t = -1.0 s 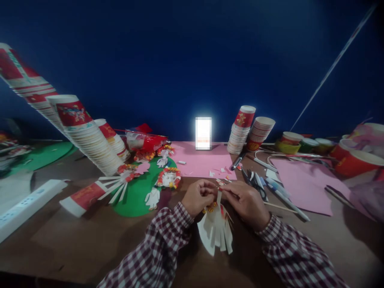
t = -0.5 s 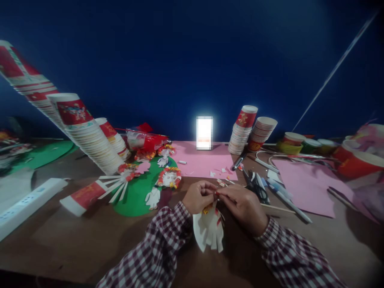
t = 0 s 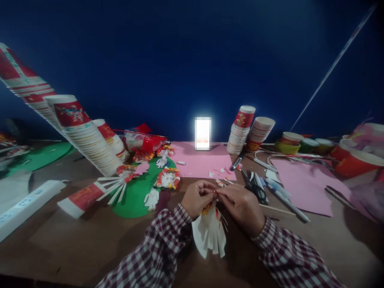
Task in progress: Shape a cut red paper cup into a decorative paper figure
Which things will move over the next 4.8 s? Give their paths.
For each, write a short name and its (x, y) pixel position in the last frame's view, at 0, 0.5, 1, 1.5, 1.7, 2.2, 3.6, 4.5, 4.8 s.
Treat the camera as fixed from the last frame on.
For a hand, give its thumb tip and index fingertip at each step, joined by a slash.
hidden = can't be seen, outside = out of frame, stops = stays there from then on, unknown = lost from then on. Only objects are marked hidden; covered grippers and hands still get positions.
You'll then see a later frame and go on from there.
cut red paper cup with fringed strips: (209, 228) (211, 231) (209, 228) (215, 222) (215, 223) (219, 221) (206, 225) stops

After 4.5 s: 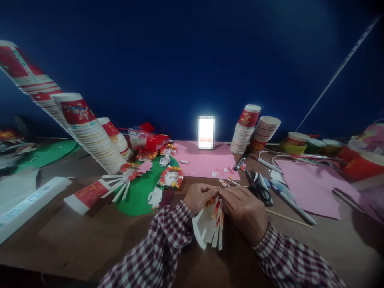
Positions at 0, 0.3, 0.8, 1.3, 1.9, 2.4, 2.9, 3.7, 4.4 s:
thin wooden stick: (270, 211) (268, 214) (269, 216) (267, 215) (269, 214) (268, 209) (268, 209) (269, 210) (256, 195)
left hand: (220, 190)/(222, 191) (220, 190)/(221, 190) (220, 191)/(219, 188) (221, 193)/(216, 181) (221, 194)/(211, 175) (222, 194)/(214, 178) (220, 187)/(219, 181) (218, 194)/(220, 197) (212, 192)/(213, 188)
right hand: (225, 199)/(219, 192) (224, 198)/(219, 190) (222, 198)/(218, 190) (224, 197)/(218, 188) (225, 196)/(220, 191) (224, 196)/(218, 192) (224, 196)/(219, 191) (223, 198)/(219, 194) (227, 195)/(223, 182)

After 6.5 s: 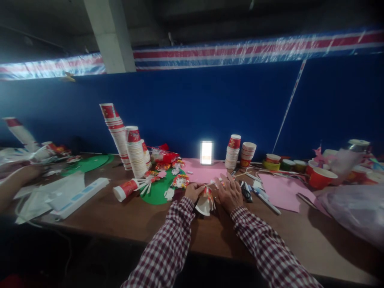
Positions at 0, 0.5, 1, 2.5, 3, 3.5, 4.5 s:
thin wooden stick: (233, 178) (234, 184) (232, 187) (228, 196) (225, 200) stops
left hand: (207, 187)/(206, 186) (208, 187)/(208, 186) (205, 184)/(205, 183) (205, 184)/(206, 186) (200, 181)/(201, 183) (201, 181)/(202, 185) (203, 185)/(202, 185)
right hand: (219, 188)/(216, 178) (221, 188)/(215, 181) (223, 188)/(221, 185) (216, 195)/(215, 191) (213, 200)/(210, 196) stops

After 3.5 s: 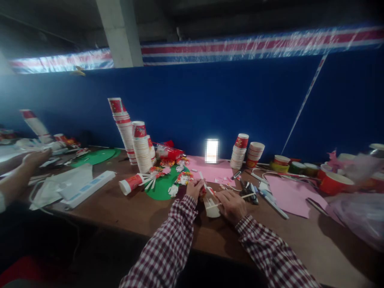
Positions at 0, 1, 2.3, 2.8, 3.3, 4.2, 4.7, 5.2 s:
cut red paper cup with fringed strips: (211, 203) (211, 203) hidden hidden (222, 213) stops
thin wooden stick: (231, 201) (231, 201) hidden hidden hidden (245, 185) stops

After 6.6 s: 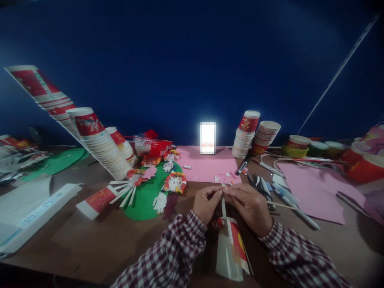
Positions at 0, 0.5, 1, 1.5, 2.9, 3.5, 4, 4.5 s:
cut red paper cup with fringed strips: (231, 248) (227, 248) (229, 248) (230, 249) (232, 249) (221, 249) (226, 249) (227, 250)
left hand: (223, 192)/(225, 189) (222, 191)/(224, 193) (223, 193)/(224, 194) (222, 189)/(224, 195) (226, 195)/(227, 196) (228, 198)/(226, 198) (228, 197)/(226, 198) (227, 199)/(223, 202)

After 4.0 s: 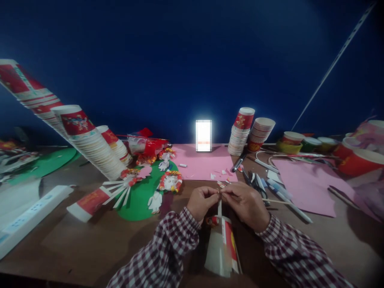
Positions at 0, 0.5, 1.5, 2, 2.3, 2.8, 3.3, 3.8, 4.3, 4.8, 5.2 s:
cut red paper cup with fringed strips: (221, 246) (222, 247) (226, 244) (228, 243) (225, 243) (228, 242) (229, 240) (230, 238) (229, 236) (224, 232) (216, 233)
thin wooden stick: (265, 200) (263, 199) (264, 196) (263, 195) (264, 199) (263, 198) (261, 194) (259, 194) (261, 198) stops
left hand: (223, 194)/(222, 196) (222, 197)/(218, 200) (219, 190)/(220, 193) (220, 192)/(219, 192) (220, 192)/(215, 183) (219, 191)/(214, 182) (219, 192)/(214, 185) (219, 194)/(213, 185) (220, 194)/(212, 183) (225, 197)/(220, 187) (223, 196)/(223, 195)

